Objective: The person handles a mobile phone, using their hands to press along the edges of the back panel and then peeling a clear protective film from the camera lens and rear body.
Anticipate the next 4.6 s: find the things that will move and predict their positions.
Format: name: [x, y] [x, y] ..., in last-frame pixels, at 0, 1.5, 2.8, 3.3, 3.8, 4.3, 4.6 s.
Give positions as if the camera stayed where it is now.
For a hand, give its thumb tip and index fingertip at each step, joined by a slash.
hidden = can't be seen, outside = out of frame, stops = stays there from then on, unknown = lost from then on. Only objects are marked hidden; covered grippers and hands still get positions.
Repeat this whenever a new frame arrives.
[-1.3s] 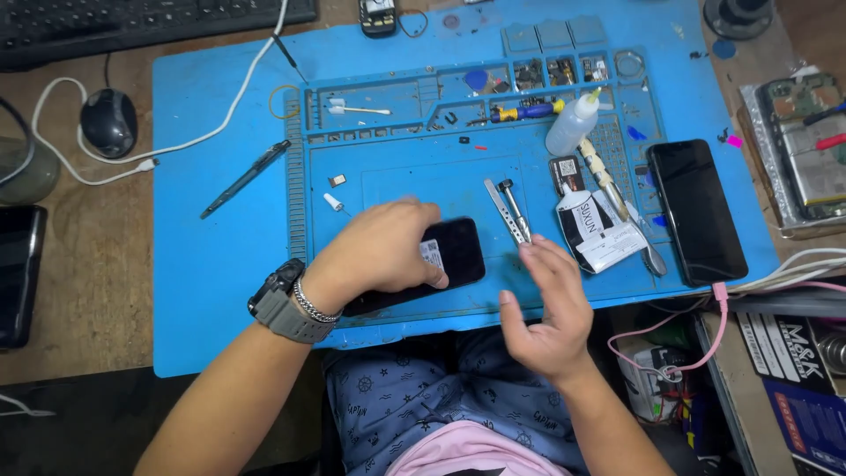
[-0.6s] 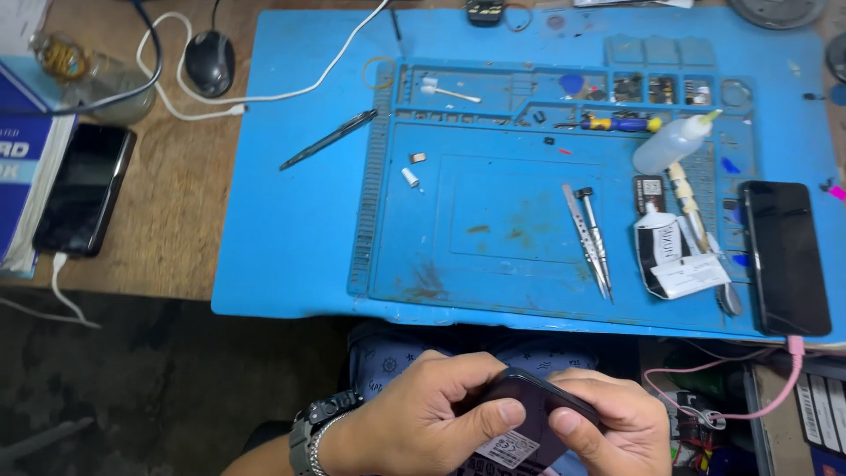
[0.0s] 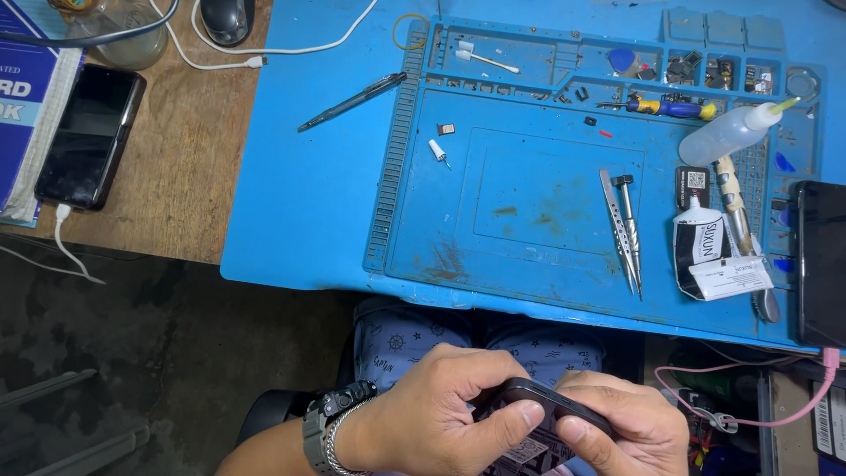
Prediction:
dark purple smartphone with white label: [531, 436] [515, 424] [513, 421] [506, 417] [510, 428] [502, 401] [496, 403]
left hand: [534, 408]/[523, 411] [510, 396]/[510, 390] [506, 371]/[521, 366] [503, 363]/[487, 377] [521, 370]/[480, 386] [477, 357]/[493, 334] [487, 388]/[483, 369]
right hand: [563, 419]/[544, 403] [524, 388]/[529, 370] [553, 364]/[530, 346] [559, 351]/[522, 361] [535, 365]/[538, 398] [510, 401]/[498, 407] [502, 415]/[507, 426]

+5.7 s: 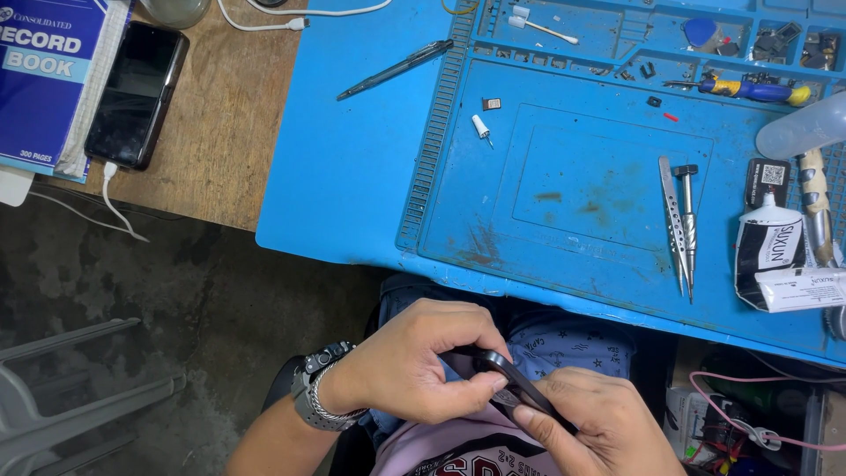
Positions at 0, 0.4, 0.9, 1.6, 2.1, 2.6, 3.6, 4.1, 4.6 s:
dark purple smartphone with white label: [513, 391] [509, 382] [508, 377] [522, 383] [525, 387] [517, 400] [521, 409] [517, 409] [525, 393]
left hand: [500, 375]/[500, 369] [515, 374]/[504, 363] [515, 361]/[512, 356] [495, 345]/[488, 335] [495, 364]/[499, 360] [505, 391]/[458, 392] [509, 381]/[513, 383] [522, 379]/[541, 369] [527, 381]/[539, 367]
right hand: [521, 411]/[516, 413] [519, 396]/[528, 416] [520, 385]/[549, 421] [545, 393]/[530, 401] [570, 384]/[549, 385] [563, 402]/[541, 371] [585, 378]/[566, 370] [553, 391]/[536, 388] [572, 378]/[558, 373]

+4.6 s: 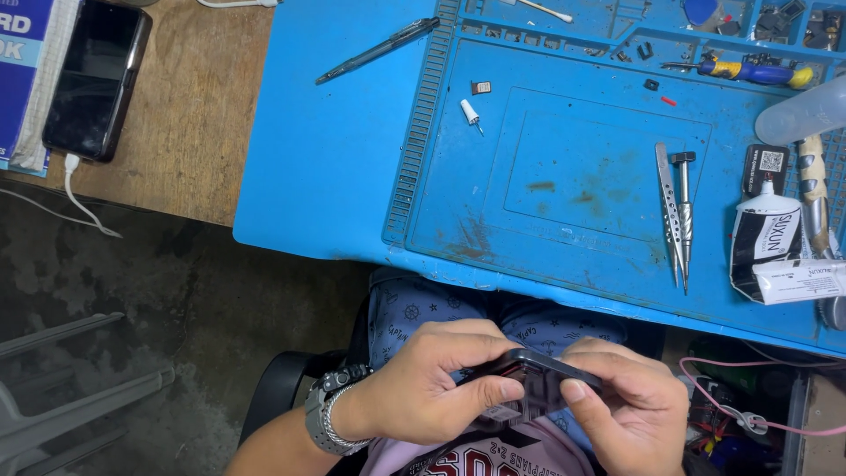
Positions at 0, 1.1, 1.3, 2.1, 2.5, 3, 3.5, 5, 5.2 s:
dark purple smartphone with white label: [518, 393] [512, 400] [514, 406] [516, 404] [508, 384] [493, 359] [485, 345] [510, 390] [509, 398]
left hand: [520, 383]/[532, 367] [516, 377]/[507, 382] [510, 372]/[515, 371] [519, 396]/[531, 363] [504, 369]/[508, 379] [487, 338]/[498, 345] [472, 329]/[474, 340] [484, 371]/[494, 361] [499, 382]/[502, 382]
right hand: [566, 376]/[551, 370] [558, 359]/[563, 346] [567, 364]/[567, 358] [585, 363]/[568, 357] [561, 338]/[582, 384] [524, 386]/[509, 343] [522, 396]/[512, 366] [555, 379]/[553, 384] [551, 383]/[550, 396]

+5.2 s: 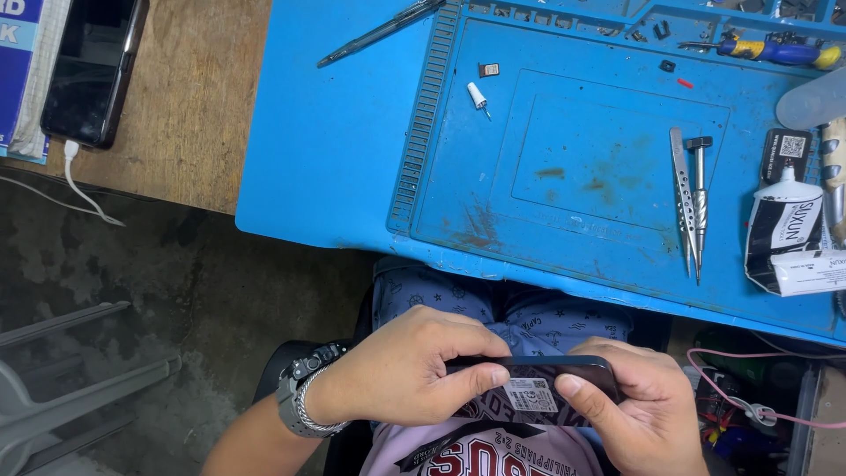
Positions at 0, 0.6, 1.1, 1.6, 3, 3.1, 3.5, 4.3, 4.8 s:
dark purple smartphone with white label: [516, 387] [515, 398] [530, 390] [527, 389] [549, 334] [550, 332] [522, 371] [525, 403] [543, 398]
left hand: [506, 372]/[508, 372] [519, 377]/[510, 382] [521, 382]/[509, 361] [512, 348]/[480, 367] [527, 357]/[530, 329] [523, 344]/[524, 332] [504, 329]/[484, 350] [509, 383]/[524, 358] [527, 405]/[528, 389]
right hand: [558, 373]/[556, 386] [541, 368]/[551, 395] [537, 374]/[528, 376] [563, 353]/[536, 364] [595, 312]/[539, 327] [593, 312]/[539, 330] [557, 366]/[537, 392] [568, 386]/[554, 378] [536, 402]/[550, 390]

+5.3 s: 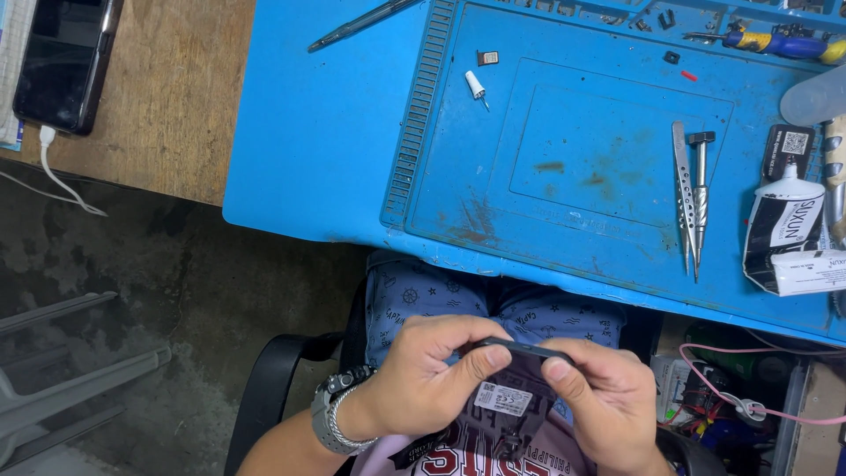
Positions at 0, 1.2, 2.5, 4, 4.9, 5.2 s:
dark purple smartphone with white label: [505, 401] [485, 424] [480, 397] [496, 405] [488, 410] [485, 421]
left hand: [505, 350]/[512, 354] [465, 400]/[440, 408] [456, 401]/[479, 369] [470, 419]/[496, 381] [462, 397]/[487, 375] [457, 408]/[478, 364]
right hand: [550, 363]/[530, 358] [517, 412]/[511, 427] [489, 444]/[530, 464] [499, 423]/[543, 458] [502, 417]/[542, 457] [511, 418]/[533, 451]

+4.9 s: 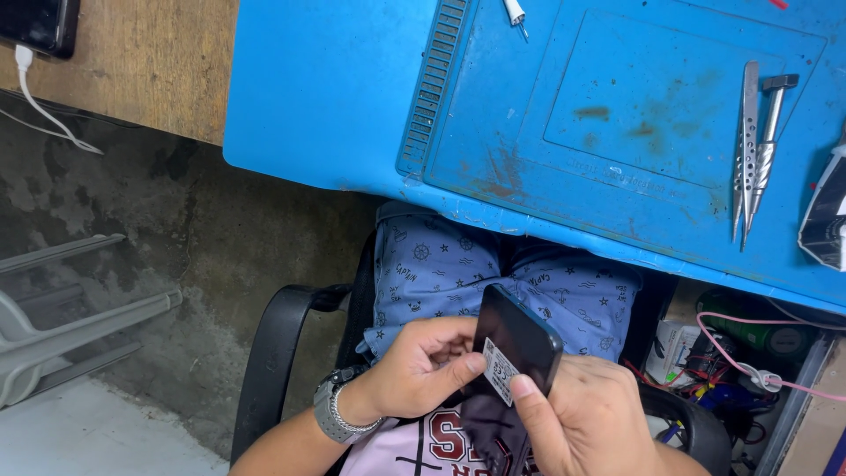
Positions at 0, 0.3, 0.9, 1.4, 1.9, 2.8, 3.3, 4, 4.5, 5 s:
dark purple smartphone with white label: [508, 373] [505, 384] [503, 382] [494, 393] [475, 395] [476, 386] [460, 350] [593, 163] [711, 149] [712, 156]
left hand: [483, 359]/[508, 337] [477, 370]/[499, 326] [472, 372]/[492, 324] [474, 375]/[482, 314] [490, 356]/[495, 356] [473, 333]/[484, 343] [460, 345]/[467, 330] [305, 204]/[313, 212] [546, 232]/[550, 230] [576, 236]/[577, 236]
right hand: [523, 381]/[561, 421] [534, 383]/[552, 415] [560, 361]/[547, 389] [530, 368]/[555, 397] [495, 387]/[529, 400] [502, 380]/[536, 402] [494, 358]/[500, 361] [611, 156]/[609, 112] [743, 152]/[745, 101] [745, 161]/[732, 130]

